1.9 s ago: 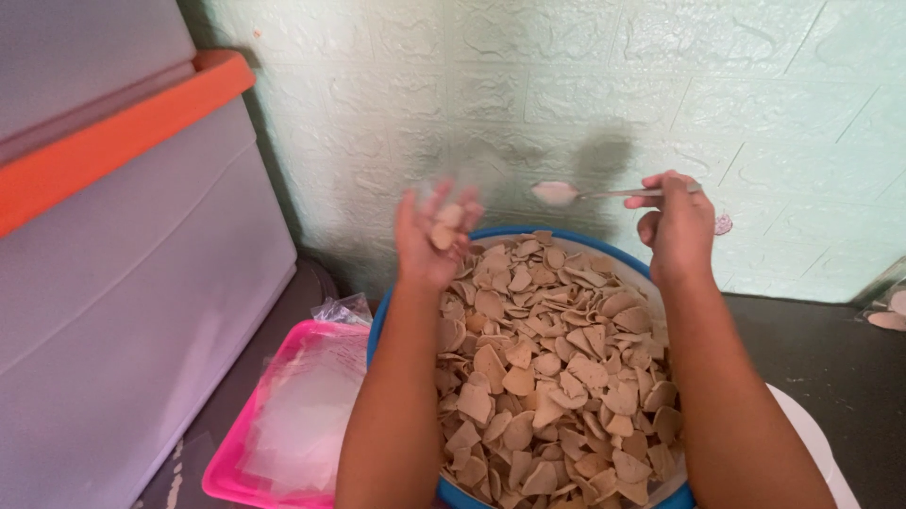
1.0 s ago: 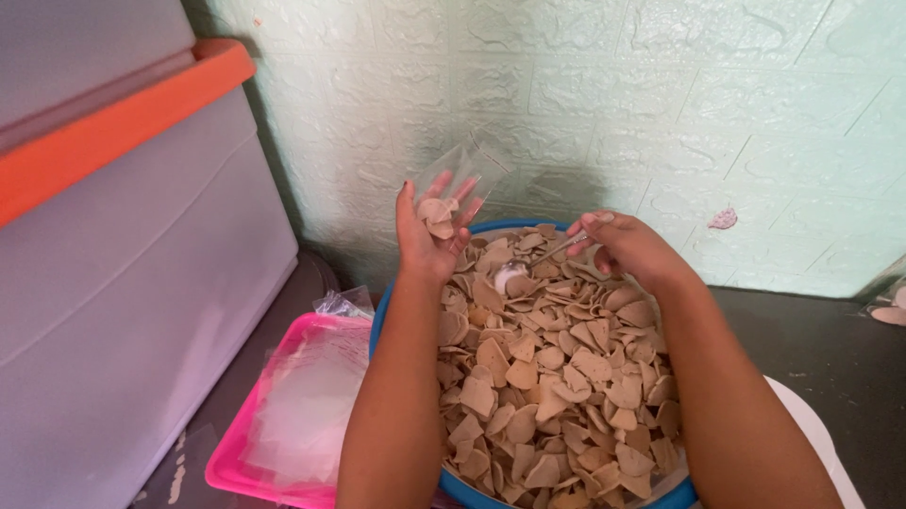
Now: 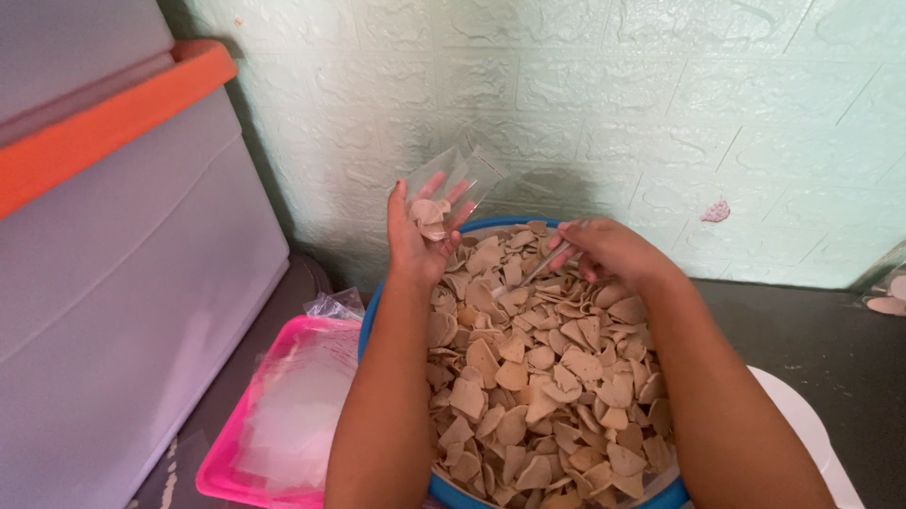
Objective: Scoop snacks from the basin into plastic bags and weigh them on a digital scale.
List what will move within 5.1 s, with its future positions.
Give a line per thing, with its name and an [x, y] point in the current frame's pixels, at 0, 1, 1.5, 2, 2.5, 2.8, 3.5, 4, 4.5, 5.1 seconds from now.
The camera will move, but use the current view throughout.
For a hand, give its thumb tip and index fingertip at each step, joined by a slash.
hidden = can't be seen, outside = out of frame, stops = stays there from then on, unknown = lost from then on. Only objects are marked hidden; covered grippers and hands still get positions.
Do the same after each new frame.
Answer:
metal spoon: [539, 269] [604, 191] [553, 191] [574, 197] [531, 255] [546, 265] [548, 234] [547, 241] [554, 258] [536, 242]
clear plastic bag of snacks: [444, 194] [470, 215] [495, 209] [424, 195] [458, 192] stops
left hand: [405, 181]/[441, 177] [437, 190]/[472, 196] [464, 181]/[498, 195] [379, 193]/[415, 183] [415, 181]/[452, 177] stops
right hand: [561, 227]/[554, 250] [659, 164]/[635, 179] [606, 165]/[586, 177] [634, 173]/[609, 181] [560, 215]/[548, 236] [567, 221]/[557, 243] [574, 203]/[563, 217] [575, 209]/[561, 225] [583, 215]/[571, 235] [568, 219]/[557, 226]

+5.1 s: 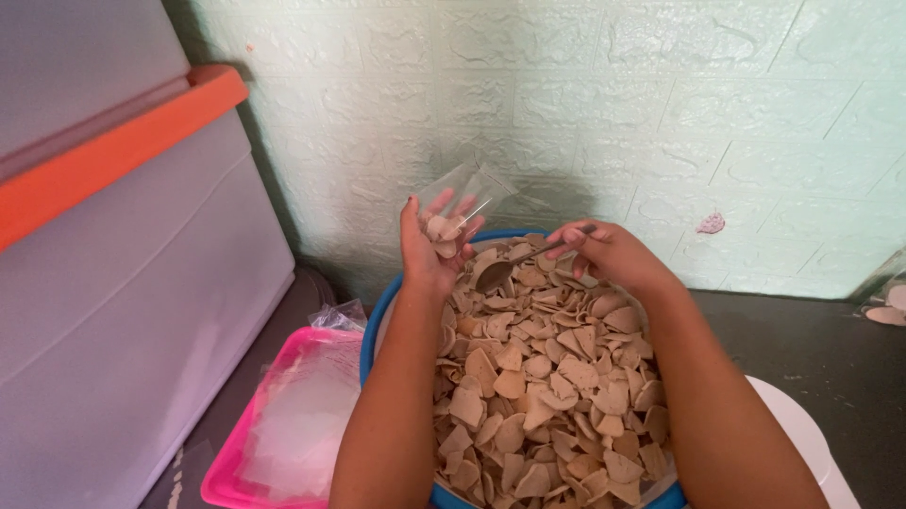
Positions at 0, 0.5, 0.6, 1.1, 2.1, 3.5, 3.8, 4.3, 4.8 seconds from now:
metal spoon: [532, 254] [544, 265] [546, 263] [548, 272] [557, 252] [596, 204] [574, 245] [560, 277] [574, 248]
clear plastic bag of snacks: [457, 209] [457, 210] [457, 210] [458, 210] [459, 216] [417, 206] [429, 203] [437, 204] [441, 203]
left hand: [416, 196]/[451, 194] [417, 196]/[452, 194] [419, 196]/[453, 194] [419, 195]/[453, 193] [422, 201]/[454, 201] [384, 200]/[416, 186] [390, 199]/[424, 183] [396, 197]/[429, 185] [399, 197]/[434, 186]
right hand: [563, 231]/[553, 239] [569, 232]/[558, 248] [571, 229]/[560, 247] [566, 236]/[558, 258] [591, 208]/[579, 226] [658, 174]/[625, 190] [609, 199]/[588, 224] [587, 229]/[577, 253] [604, 209]/[587, 231]

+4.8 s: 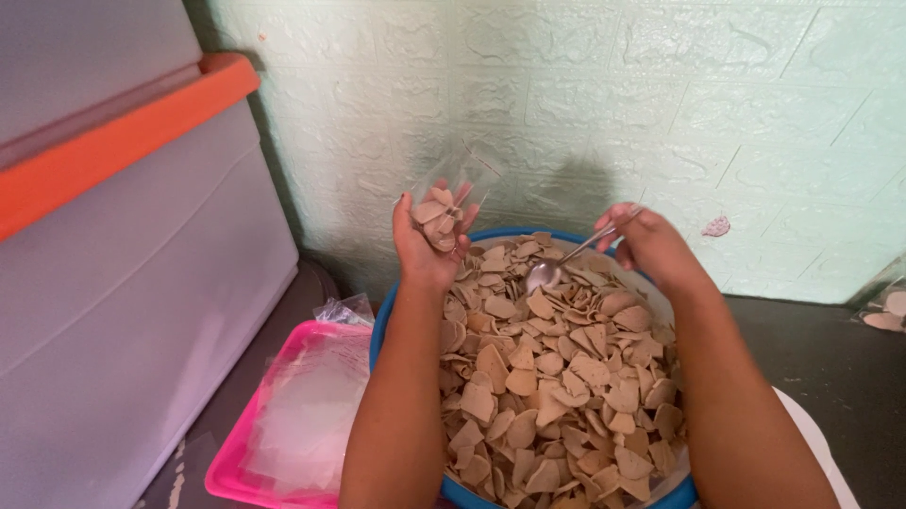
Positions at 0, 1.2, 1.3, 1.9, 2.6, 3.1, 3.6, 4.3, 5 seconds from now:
metal spoon: [580, 247] [579, 254] [583, 250] [604, 197] [615, 179] [589, 211] [565, 250] [559, 278] [563, 259]
clear plastic bag of snacks: [449, 199] [458, 206] [462, 208] [489, 222] [436, 189] [440, 191] [439, 198] [459, 206] [465, 212]
left hand: [408, 192]/[442, 182] [422, 194]/[454, 187] [427, 194]/[459, 189] [460, 200]/[492, 201] [416, 188]/[417, 168] [436, 194]/[417, 174] [391, 191]/[427, 176] [408, 191]/[449, 186] [417, 192]/[460, 193]
right hand: [612, 210]/[593, 231] [614, 209]/[598, 230] [618, 205]/[601, 225] [660, 171]/[636, 187] [680, 171]/[651, 174] [638, 182]/[615, 199] [602, 219]/[583, 236] [584, 236]/[575, 259] [601, 217]/[586, 236]

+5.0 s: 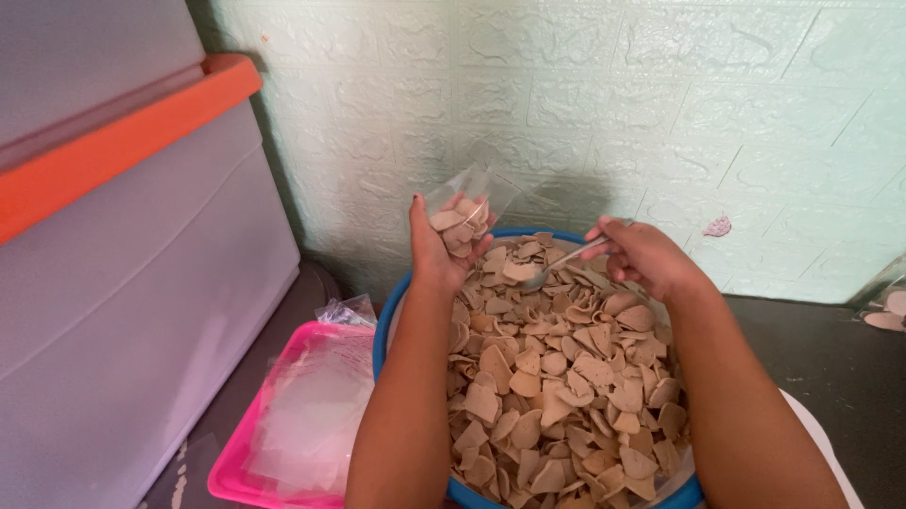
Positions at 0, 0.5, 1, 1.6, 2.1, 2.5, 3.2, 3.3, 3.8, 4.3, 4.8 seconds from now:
metal spoon: [565, 260] [611, 210] [599, 202] [597, 194] [600, 195] [616, 193] [602, 192] [623, 187] [636, 178] [620, 174] [590, 196]
clear plastic bag of snacks: [467, 213] [476, 222] [495, 228] [520, 228] [519, 224] [517, 222] [519, 221] [513, 220] [519, 221] stops
left hand: [420, 194]/[463, 195] [430, 198]/[471, 203] [459, 197]/[496, 208] [477, 198]/[523, 210] [466, 199]/[521, 201] [463, 198]/[516, 198] [467, 197]/[518, 199] [458, 200]/[513, 201] [468, 196]/[528, 207] [466, 193]/[517, 194] [482, 188]/[517, 198]
right hand: [603, 218]/[588, 238] [664, 186]/[640, 200] [652, 182]/[631, 193] [642, 160]/[623, 182] [648, 158]/[627, 187] [658, 150]/[646, 179] [650, 162]/[634, 175] [678, 155]/[657, 171] [699, 152]/[669, 168] [673, 160]/[640, 177] [642, 174]/[619, 188]

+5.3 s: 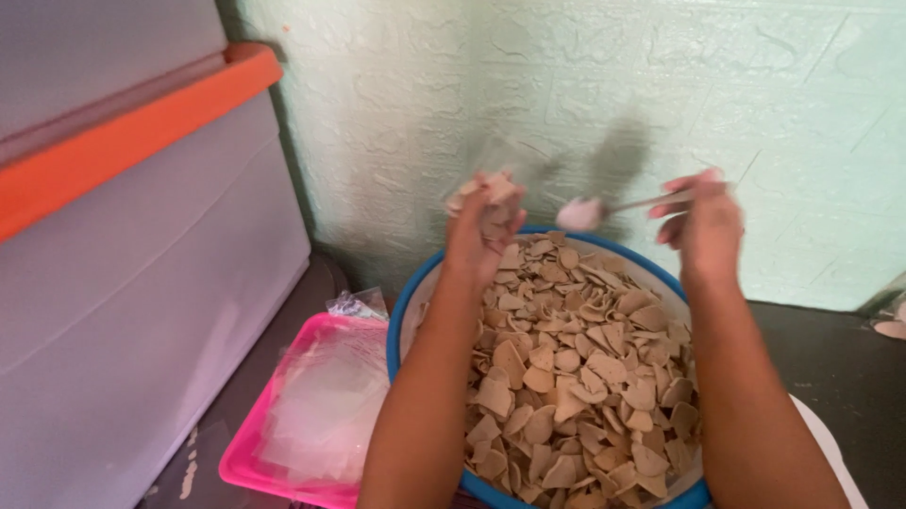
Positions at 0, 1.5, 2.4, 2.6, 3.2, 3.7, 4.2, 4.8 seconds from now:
metal spoon: [640, 202] [590, 265] [656, 201] [655, 192] [624, 187] [670, 165] [618, 210] [593, 230]
clear plastic bag of snacks: [491, 194] [477, 191] [498, 218] [516, 220] [550, 221] [464, 194] [451, 178] [442, 178]
left hand: [491, 190]/[488, 179] [443, 179]/[463, 171] [458, 197]/[499, 202] [473, 196]/[517, 204] [506, 195]/[559, 204] [426, 198]/[471, 178] [439, 179]/[448, 168] [410, 175]/[440, 158]
right hand: [712, 173]/[669, 191] [621, 235]/[606, 253] [715, 181]/[683, 197] [718, 170]/[679, 189] [671, 166]/[650, 179] [733, 161]/[706, 165] [662, 189]/[640, 200] [636, 208]/[619, 217]

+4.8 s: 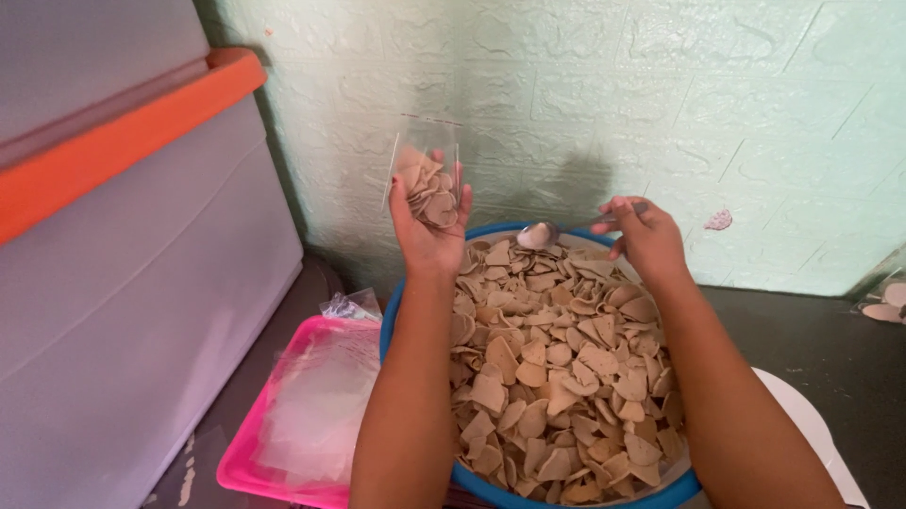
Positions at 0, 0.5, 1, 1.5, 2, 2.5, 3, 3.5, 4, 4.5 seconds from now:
metal spoon: [579, 225] [538, 239] [556, 248] [538, 235] [583, 244] [578, 249] [569, 274] [577, 263] [600, 239] [639, 191]
clear plastic bag of snacks: [428, 177] [434, 187] [436, 189] [435, 191] [433, 189] [437, 186] [438, 189] [450, 197] [478, 209] [499, 218]
left hand: [394, 176]/[424, 157] [382, 190]/[426, 174] [381, 187]/[427, 176] [382, 186]/[423, 176] [382, 187]/[424, 174] [386, 183]/[431, 172] [391, 185]/[436, 173] [408, 190]/[447, 179] [438, 198]/[471, 195] [457, 198]/[502, 206]
right hand: [621, 202]/[604, 211] [560, 236]/[549, 234] [588, 222]/[570, 235] [567, 235]/[555, 231] [613, 217]/[598, 227] [608, 220]/[590, 233] [590, 236]/[580, 258] [600, 226]/[591, 245] [647, 196]/[627, 217] [702, 167]/[668, 184]

